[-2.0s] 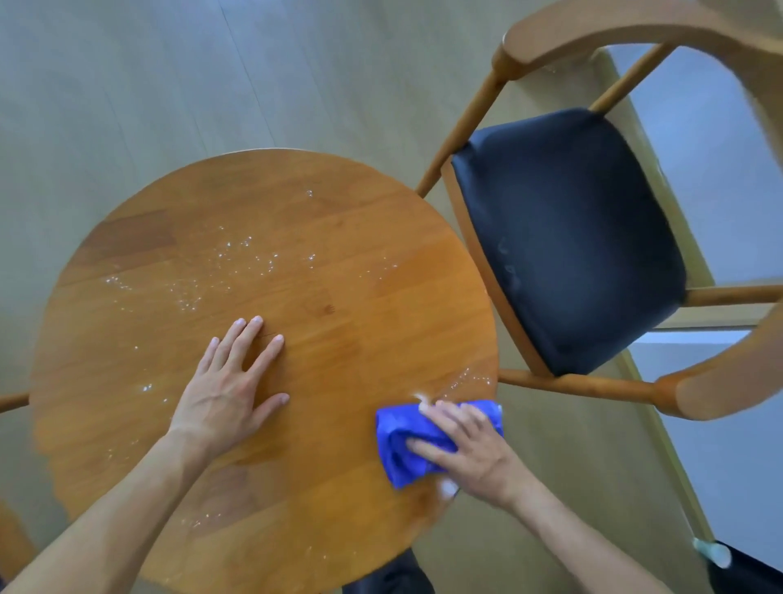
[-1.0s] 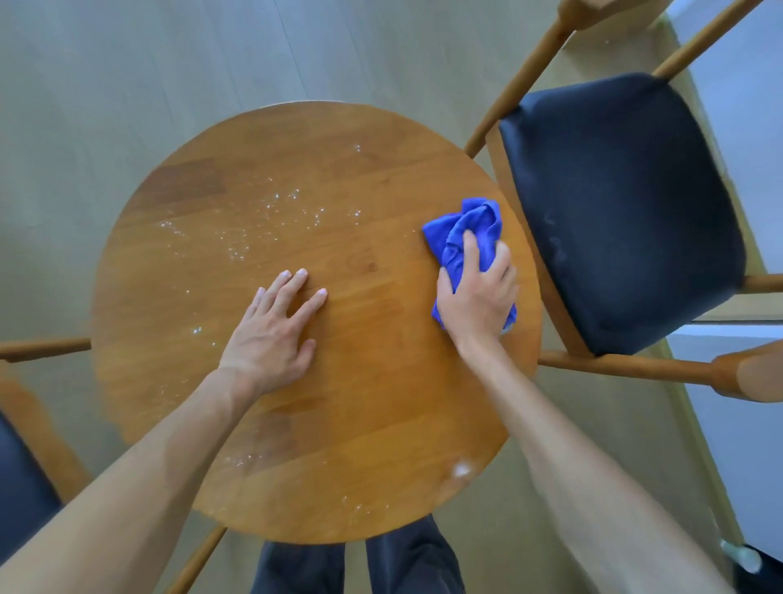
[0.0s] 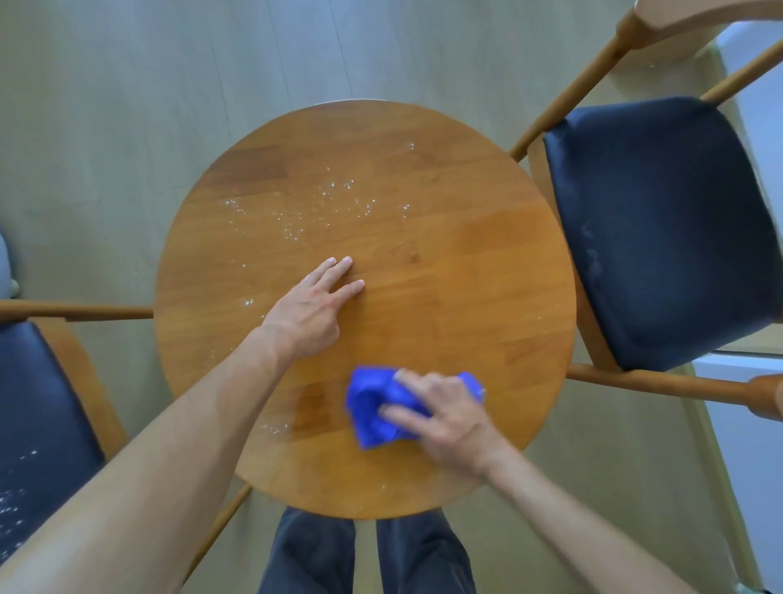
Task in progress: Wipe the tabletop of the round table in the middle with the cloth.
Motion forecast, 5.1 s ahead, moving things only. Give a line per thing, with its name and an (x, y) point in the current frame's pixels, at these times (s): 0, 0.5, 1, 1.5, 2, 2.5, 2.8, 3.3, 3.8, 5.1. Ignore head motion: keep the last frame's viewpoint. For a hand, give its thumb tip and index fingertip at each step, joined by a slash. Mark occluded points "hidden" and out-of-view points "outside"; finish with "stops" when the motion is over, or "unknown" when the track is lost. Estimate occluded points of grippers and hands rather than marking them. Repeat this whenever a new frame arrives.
blue cleaning cloth: (401, 404) (320, 456) (501, 332) (326, 442) (346, 393) (209, 409) (326, 408) (189, 348) (186, 294) (384, 309)
left hand: (328, 308)/(362, 270) (334, 310)/(359, 273) (332, 312)/(358, 273) (370, 374)/(353, 333) (374, 395)/(380, 349) (226, 404)/(212, 349) (355, 407)/(360, 352) (208, 338)/(189, 285) (204, 286)/(196, 228) (269, 285)/(256, 259)
right hand: (416, 409)/(391, 396) (290, 491)/(300, 443) (471, 339)/(507, 312) (435, 354)/(444, 321) (429, 333)/(436, 295) (430, 332)/(440, 297) (430, 332)/(440, 296) (429, 333)/(440, 296) (429, 332)/(440, 297) (341, 306)/(385, 274)

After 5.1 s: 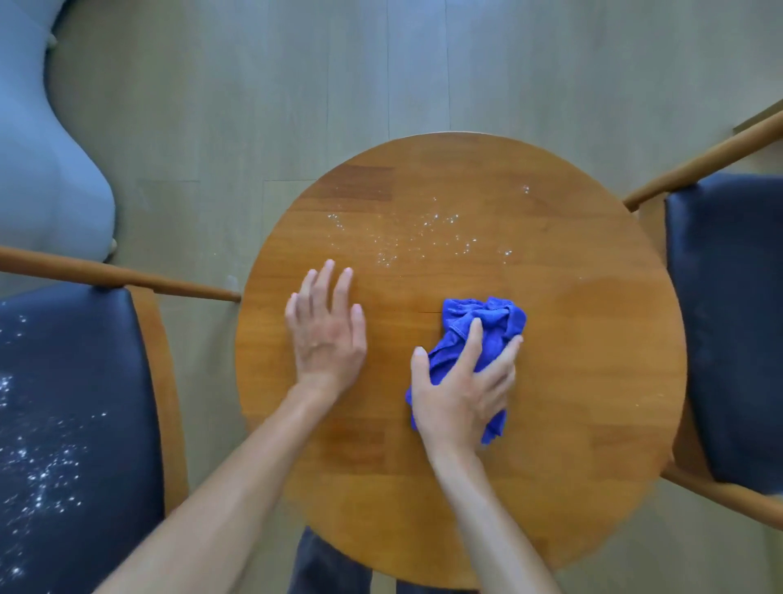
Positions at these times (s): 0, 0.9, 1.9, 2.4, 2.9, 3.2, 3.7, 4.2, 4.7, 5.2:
blue cleaning cloth: (469, 360) (397, 250) (506, 346) (453, 175) (352, 266) (638, 249) (353, 184) (628, 397) (640, 412) (395, 423)
left hand: (355, 308)/(346, 278) (322, 323)/(310, 285) (317, 321)/(309, 290) (295, 320)/(283, 293) (297, 324)/(283, 298) (300, 322)/(282, 294) (301, 321)/(281, 295) (304, 322)/(285, 292) (305, 322)/(286, 289) (368, 381)/(348, 335)
right hand: (423, 347)/(476, 322) (365, 263)/(373, 230) (470, 343)/(501, 317) (436, 189)/(437, 161) (336, 285)/(326, 257) (609, 251)/(632, 227) (333, 215)/(329, 181) (599, 377)/(635, 365) (614, 420)/(629, 393) (471, 411)/(477, 376)

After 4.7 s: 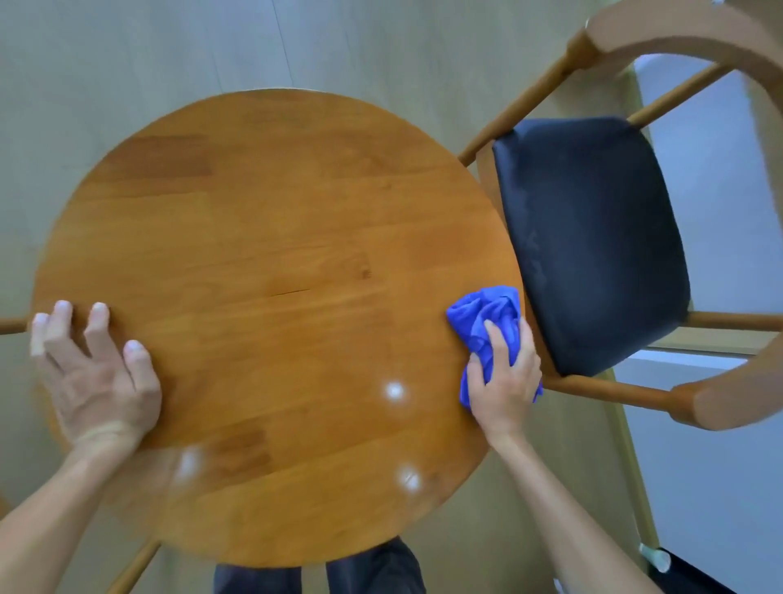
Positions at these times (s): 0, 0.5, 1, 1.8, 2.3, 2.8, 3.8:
blue cleaning cloth: (493, 340) (261, 421) (115, 364) (139, 332) (275, 414) (195, 551) (418, 360)
left hand: (133, 336)/(95, 303) (216, 386)/(184, 341) (155, 378)/(169, 338) (179, 342)/(200, 319) (308, 387)/(319, 364) (124, 368)/(122, 342) (149, 383)/(135, 340)
right hand: (475, 353)/(483, 326) (341, 384)/(343, 348) (372, 352)/(380, 321) (372, 358)/(378, 325) (361, 376)/(368, 337) (200, 565)/(175, 544) (425, 381)/(422, 341)

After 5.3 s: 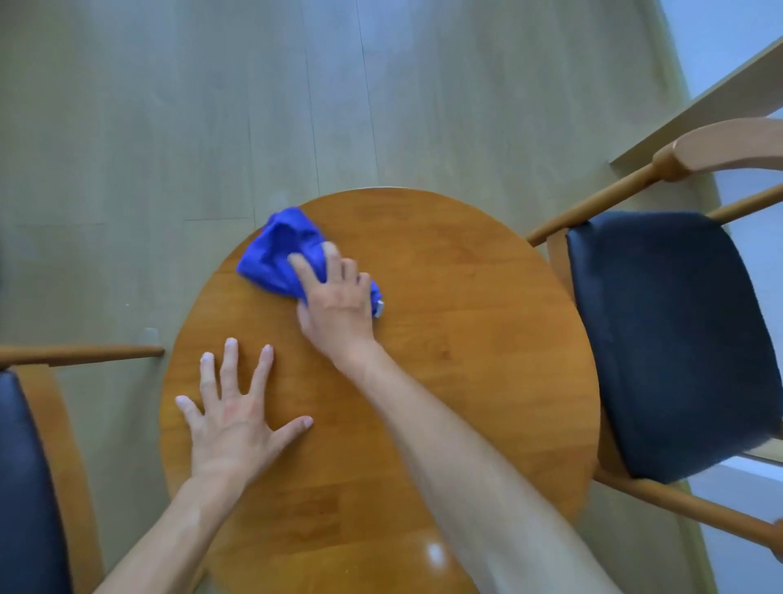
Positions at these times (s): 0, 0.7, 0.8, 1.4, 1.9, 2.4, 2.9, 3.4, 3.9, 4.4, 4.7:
blue cleaning cloth: (300, 262) (311, 302) (261, 331) (370, 341) (314, 494) (287, 588) (270, 470) (403, 550) (492, 553) (456, 445) (543, 468)
left hand: (313, 416)/(265, 347) (272, 366)/(235, 324) (262, 342)/(217, 303) (378, 374)/(391, 325) (309, 531)/(349, 480) outside/(327, 580) (299, 504)/(295, 439) (266, 456)/(263, 410) (263, 451)/(264, 407) (291, 427)/(269, 391) (313, 405)/(269, 356)
right hand: (306, 305)/(300, 263) (286, 334)/(310, 297) (262, 355)/(274, 317) (429, 346)/(435, 317) (426, 346)/(434, 315) (424, 347)/(431, 316) (423, 347)/(426, 317) (355, 527)/(406, 486) (464, 542)/(464, 503) (424, 432)/(446, 395) (523, 460)/(547, 433)

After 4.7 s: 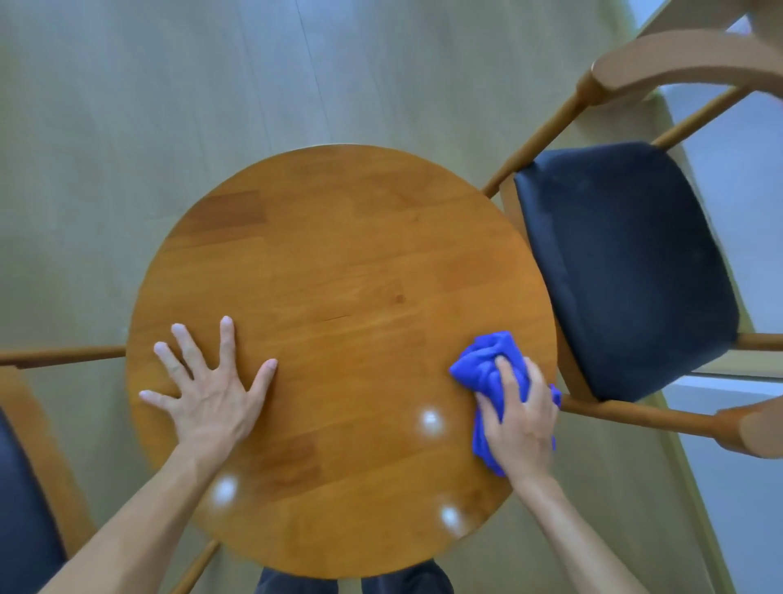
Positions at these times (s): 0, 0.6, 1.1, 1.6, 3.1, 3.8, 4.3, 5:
blue cleaning cloth: (502, 394) (264, 294) (344, 371) (314, 347) hidden hidden hidden hidden
left hand: (272, 362)/(223, 322) (255, 361)/(217, 327) (268, 367)/(262, 344) (259, 359)/(269, 331) unknown
right hand: (483, 391)/(502, 362) (244, 322)/(242, 284) (342, 363)/(347, 303) (338, 375)/(338, 323) unknown

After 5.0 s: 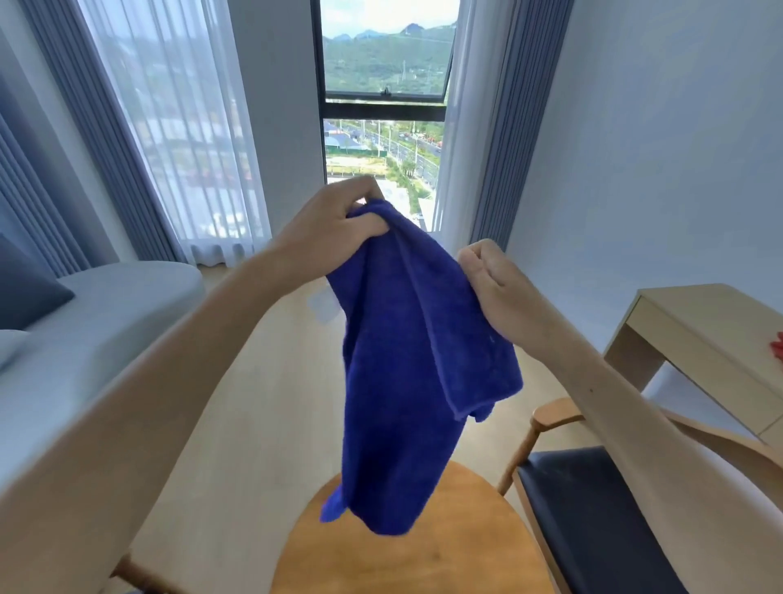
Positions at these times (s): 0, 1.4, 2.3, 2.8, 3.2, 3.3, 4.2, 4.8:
blue cleaning cloth: (414, 365) (377, 370) (382, 354) (382, 382) (366, 384) (362, 396) (348, 397) (365, 357)
left hand: (381, 216)/(385, 224) (345, 209)/(342, 221) (249, 286)/(255, 263) (249, 255)/(259, 258) (277, 297)/(284, 273) (255, 318)/(284, 270) (241, 312)/(272, 276) (236, 275)/(248, 279)
right hand: (459, 247)/(456, 275) (432, 285)/(420, 255) (491, 268)/(485, 274) (521, 267)/(510, 266) (488, 329)/(476, 290) (507, 319)/(482, 291) (498, 341)/(473, 305) (518, 279)/(505, 276)

